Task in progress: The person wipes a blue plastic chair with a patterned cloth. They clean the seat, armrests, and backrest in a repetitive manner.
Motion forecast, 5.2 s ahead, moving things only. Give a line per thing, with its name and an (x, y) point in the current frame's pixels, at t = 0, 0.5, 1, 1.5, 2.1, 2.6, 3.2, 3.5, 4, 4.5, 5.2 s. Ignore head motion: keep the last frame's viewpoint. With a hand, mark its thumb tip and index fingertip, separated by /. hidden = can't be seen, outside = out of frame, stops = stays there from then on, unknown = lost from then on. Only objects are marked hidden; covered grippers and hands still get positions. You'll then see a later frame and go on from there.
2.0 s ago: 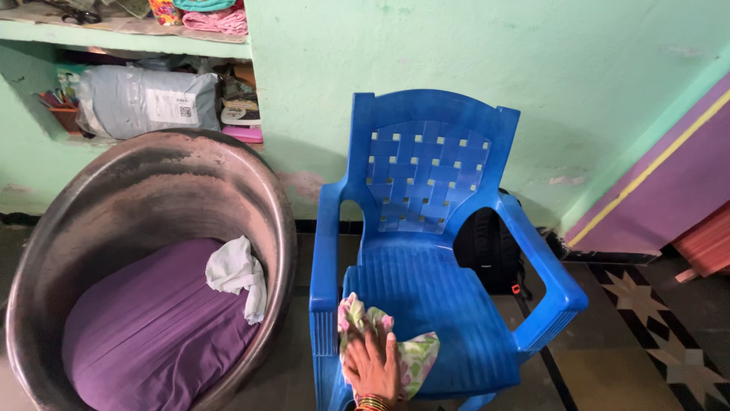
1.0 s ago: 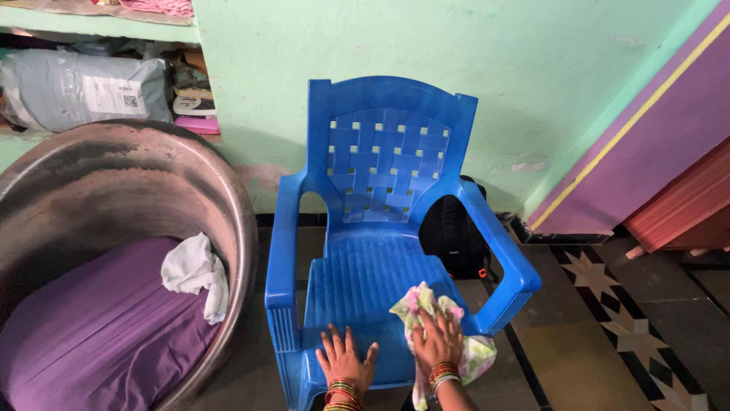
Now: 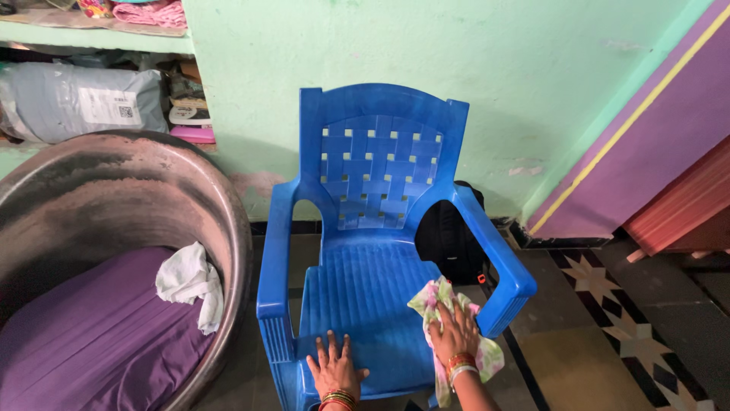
pink and green floral cloth: (452, 325) (450, 322) (394, 315) (367, 331) (403, 306) (388, 333) (366, 307) (358, 293) (365, 316) (321, 309) (334, 305)
left hand: (366, 374)/(344, 333) (369, 373)/(346, 333) (369, 373)/(346, 332) (362, 364)/(334, 320) (349, 331)/(319, 312) (352, 332)/(328, 314) (343, 331)/(324, 317) (336, 328)/(320, 314) (341, 328)/(318, 313) (339, 327)/(318, 312) (350, 330)/(325, 309)
right hand: (433, 321)/(440, 300) (434, 324)/(443, 301) (370, 319)/(376, 296) (349, 341)/(346, 323) (411, 301)/(423, 289) (379, 346)/(396, 330) (359, 317)/(368, 304) (349, 309)/(340, 288) (362, 329)/(366, 306) (320, 332)/(319, 308) (329, 327)/(333, 303)

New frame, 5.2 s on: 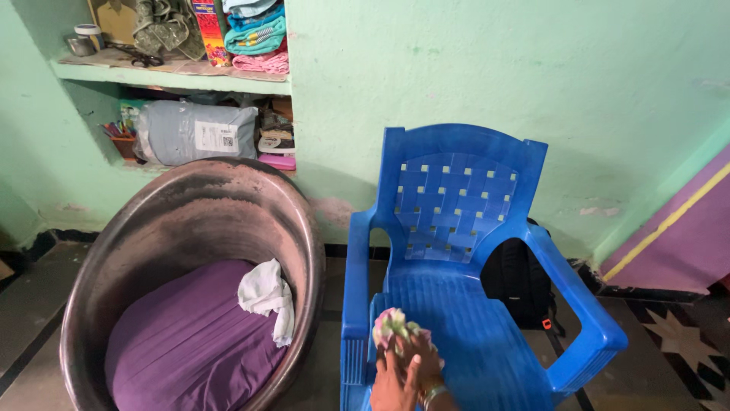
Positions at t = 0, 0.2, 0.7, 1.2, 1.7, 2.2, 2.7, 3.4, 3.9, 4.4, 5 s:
pink and green floral cloth: (397, 332) (400, 346) (386, 344) (375, 298) (333, 304) (338, 274) (342, 258) (337, 280) (339, 272) (343, 235) (347, 222)
left hand: (418, 359)/(392, 336) (413, 353)/(407, 330) (365, 337)/(323, 311) (369, 337)/(337, 307) (369, 345)/(349, 322) (367, 337)/(333, 313) stops
right hand: (392, 354)/(396, 331) (393, 367)/(394, 339) (380, 361)/(382, 342) (379, 319)/(392, 285) (334, 309)/(348, 277) (339, 263)/(347, 239) (339, 250)/(336, 239) (324, 303)/(339, 270) (342, 276)/(340, 257) (342, 239)/(342, 221) (328, 225)/(342, 206)

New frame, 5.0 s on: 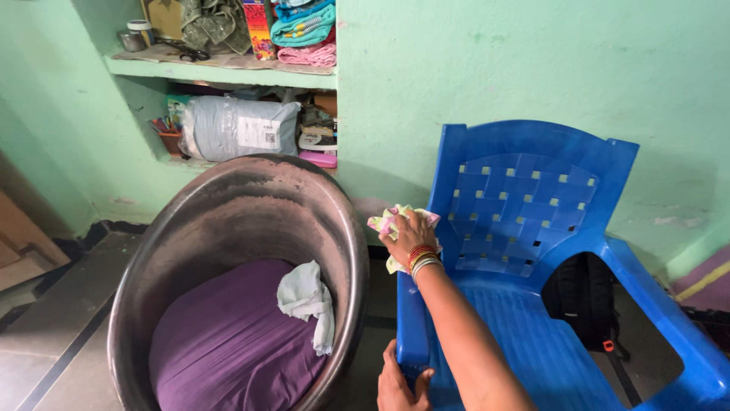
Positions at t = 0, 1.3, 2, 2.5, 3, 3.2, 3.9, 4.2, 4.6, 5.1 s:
pink and green floral cloth: (401, 232) (398, 259) (397, 257) (400, 291) (400, 291) (400, 306) (401, 302) (398, 319) (401, 349) (400, 355)
left hand: (431, 370)/(395, 337) (429, 366)/(396, 335) (429, 366)/(394, 336) (435, 367)/(399, 339) (430, 370)/(396, 340) (423, 372)/(392, 341) (422, 369)/(387, 338) (413, 374)/(396, 334) (361, 349)/(384, 336) (358, 342)/(393, 339)
right hand: (382, 234)/(396, 214) (382, 268)/(395, 246) (387, 265)/(395, 246) (393, 300)/(400, 276) (391, 304)/(398, 281) (390, 326)/(399, 302) (393, 310)/(398, 297) (396, 341)/(400, 323) (400, 384)/(394, 364) (409, 386)/(394, 370)

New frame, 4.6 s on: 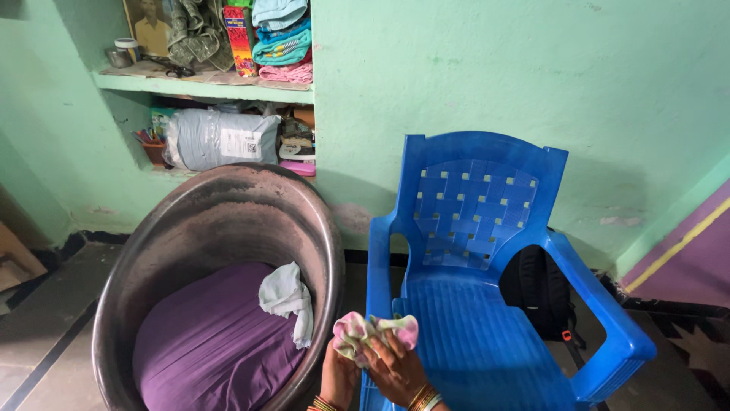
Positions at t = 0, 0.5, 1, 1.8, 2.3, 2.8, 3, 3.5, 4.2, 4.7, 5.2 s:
pink and green floral cloth: (372, 336) (372, 343) (378, 365) (386, 379) (389, 371) (390, 376) (389, 361) (388, 378) (395, 390) outside (410, 394)
left hand: (337, 338)/(359, 327) (333, 330)/(365, 327) (331, 326)/(372, 327) (340, 325)/(375, 329) (346, 325)/(377, 331) (347, 327)/(377, 337) (348, 326)/(378, 337) (350, 326)/(377, 335) (369, 327)/(377, 348) (371, 329)/(384, 340) (371, 327)/(378, 331)
right hand: (372, 367)/(366, 349) (381, 370)/(367, 356) (379, 394)/(365, 373) (385, 406)/(368, 387) (393, 401)/(376, 387) (394, 403)/(377, 390) (392, 390)/(378, 381) outside/(375, 395) outside (401, 400)/(398, 403) outside/(393, 388)

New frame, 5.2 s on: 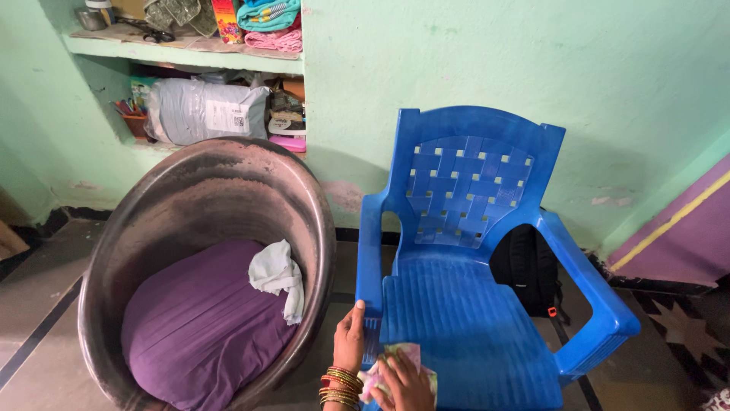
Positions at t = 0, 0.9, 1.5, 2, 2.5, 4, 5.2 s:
pink and green floral cloth: (397, 368) (407, 341) (446, 357) (451, 348) (429, 350) (482, 344) (532, 362)
left hand: (359, 303)/(366, 307) (357, 308)/(357, 308) (361, 302)/(335, 283) (404, 354)/(406, 321) (401, 347)/(396, 325) (393, 355)/(396, 327) (409, 396)/(394, 336)
right hand: (374, 387)/(381, 363) (392, 342)/(391, 320) (429, 351)/(437, 338) (437, 340)/(443, 328) (413, 345)/(420, 327) (465, 334)/(480, 320) (518, 357)/(533, 341)

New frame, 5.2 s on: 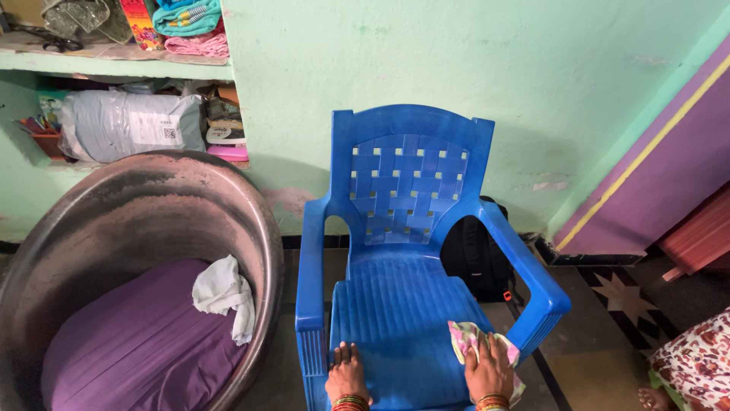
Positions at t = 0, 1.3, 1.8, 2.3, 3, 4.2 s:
pink and green floral cloth: (482, 352) (479, 343) (457, 343) (472, 344) (442, 319) (408, 306)
left hand: (367, 403)/(350, 343) (366, 401)/(350, 340) (360, 382)/(351, 336) (410, 356)/(367, 337) (409, 356)/(394, 328) (410, 354)/(392, 326)
right hand: (469, 348)/(483, 330) (463, 339)/(477, 322) (441, 341)/(450, 322) (456, 344)/(472, 327) (424, 319)/(429, 297) (396, 311)/(399, 291)

